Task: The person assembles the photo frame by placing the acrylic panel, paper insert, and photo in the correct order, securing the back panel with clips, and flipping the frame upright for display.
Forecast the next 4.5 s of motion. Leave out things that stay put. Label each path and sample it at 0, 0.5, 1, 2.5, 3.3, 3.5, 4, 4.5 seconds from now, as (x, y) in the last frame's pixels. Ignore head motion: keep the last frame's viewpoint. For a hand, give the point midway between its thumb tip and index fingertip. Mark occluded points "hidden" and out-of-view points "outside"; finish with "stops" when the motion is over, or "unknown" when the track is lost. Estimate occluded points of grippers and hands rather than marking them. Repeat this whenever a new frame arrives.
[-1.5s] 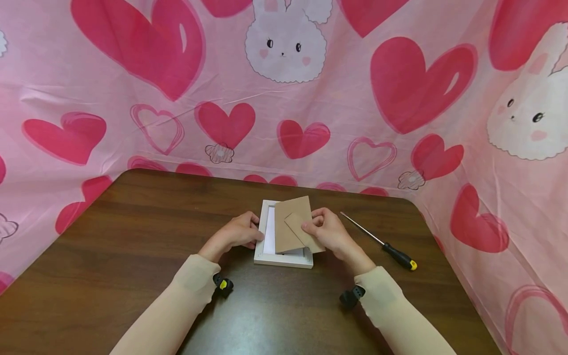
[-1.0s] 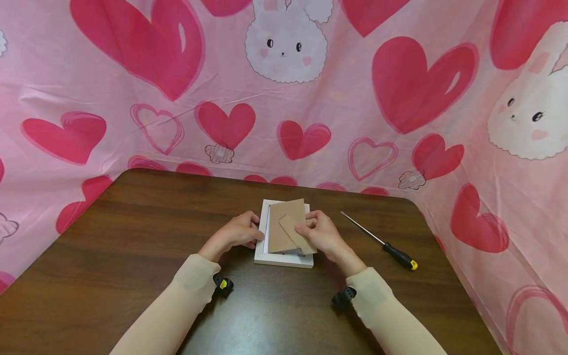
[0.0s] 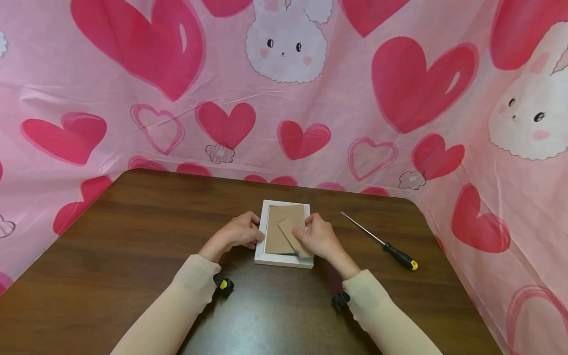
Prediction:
right hand: (299, 228) (300, 230) (298, 231) (324, 222) (385, 245) (384, 248) (383, 248) (380, 238)

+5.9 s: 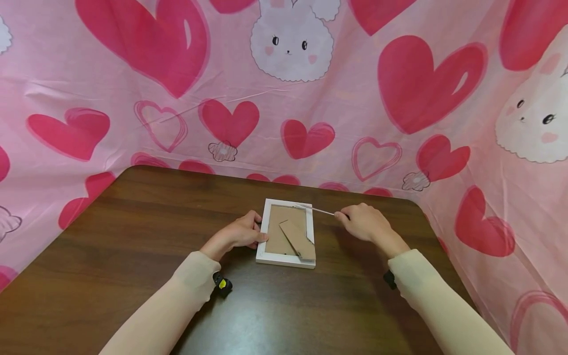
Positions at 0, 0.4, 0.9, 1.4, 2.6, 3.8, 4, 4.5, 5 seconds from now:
screwdriver with black and yellow handle: (333, 214) (330, 214) (329, 215) (328, 212) (326, 215) (323, 224) (322, 225) (320, 229) (319, 230)
right hand: (338, 217) (336, 218) (335, 221) (337, 222) (336, 226) (336, 233) (335, 235) (332, 240) (330, 243)

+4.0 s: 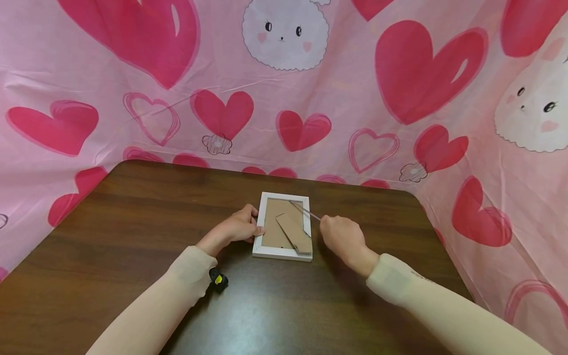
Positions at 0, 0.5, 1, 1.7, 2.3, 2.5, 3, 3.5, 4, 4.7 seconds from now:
screwdriver with black and yellow handle: (319, 219) (316, 222) (315, 224) (315, 226) (314, 225) (313, 226) (320, 220) (322, 220) (308, 222) (308, 225)
right hand: (331, 229) (329, 234) (327, 237) (326, 238) (326, 237) (326, 237) (331, 230) (332, 227) (320, 231) (319, 233)

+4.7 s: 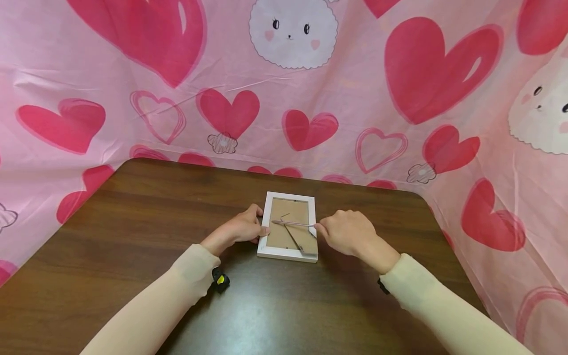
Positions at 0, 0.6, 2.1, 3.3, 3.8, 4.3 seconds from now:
right hand: (325, 234) (322, 229) (320, 240) (318, 244) stops

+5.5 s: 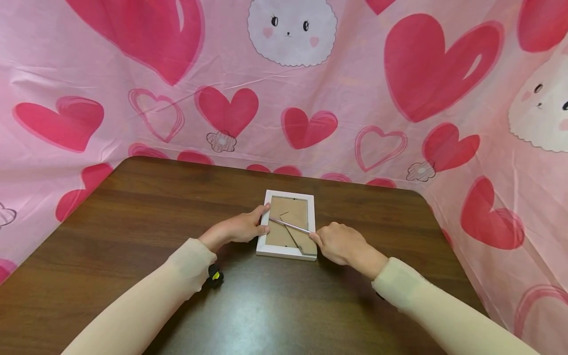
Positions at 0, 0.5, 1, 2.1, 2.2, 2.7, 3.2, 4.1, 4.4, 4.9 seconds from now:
screwdriver with black and yellow handle: (308, 232) (308, 234) (311, 232) (331, 249) (331, 249) (331, 250) stops
right hand: (318, 244) (316, 247) (319, 244) (346, 258) (347, 258) (348, 258) (346, 262) (341, 261) stops

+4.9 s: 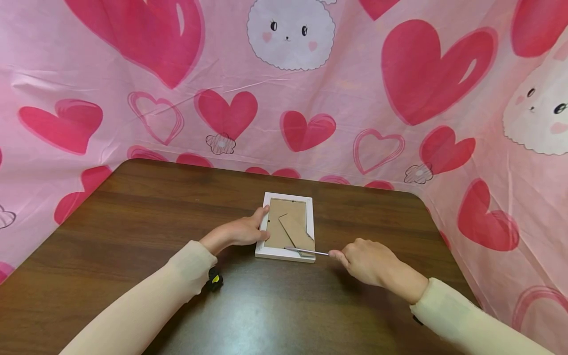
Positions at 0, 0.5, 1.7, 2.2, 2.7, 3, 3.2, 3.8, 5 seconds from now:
screwdriver with black and yellow handle: (327, 253) (326, 254) (326, 253) (326, 253) (326, 253) (325, 252) (325, 253) (330, 251) (345, 238)
right hand: (340, 264) (339, 264) (339, 266) (339, 265) (341, 264) (341, 263) (339, 265) (341, 263) (355, 249)

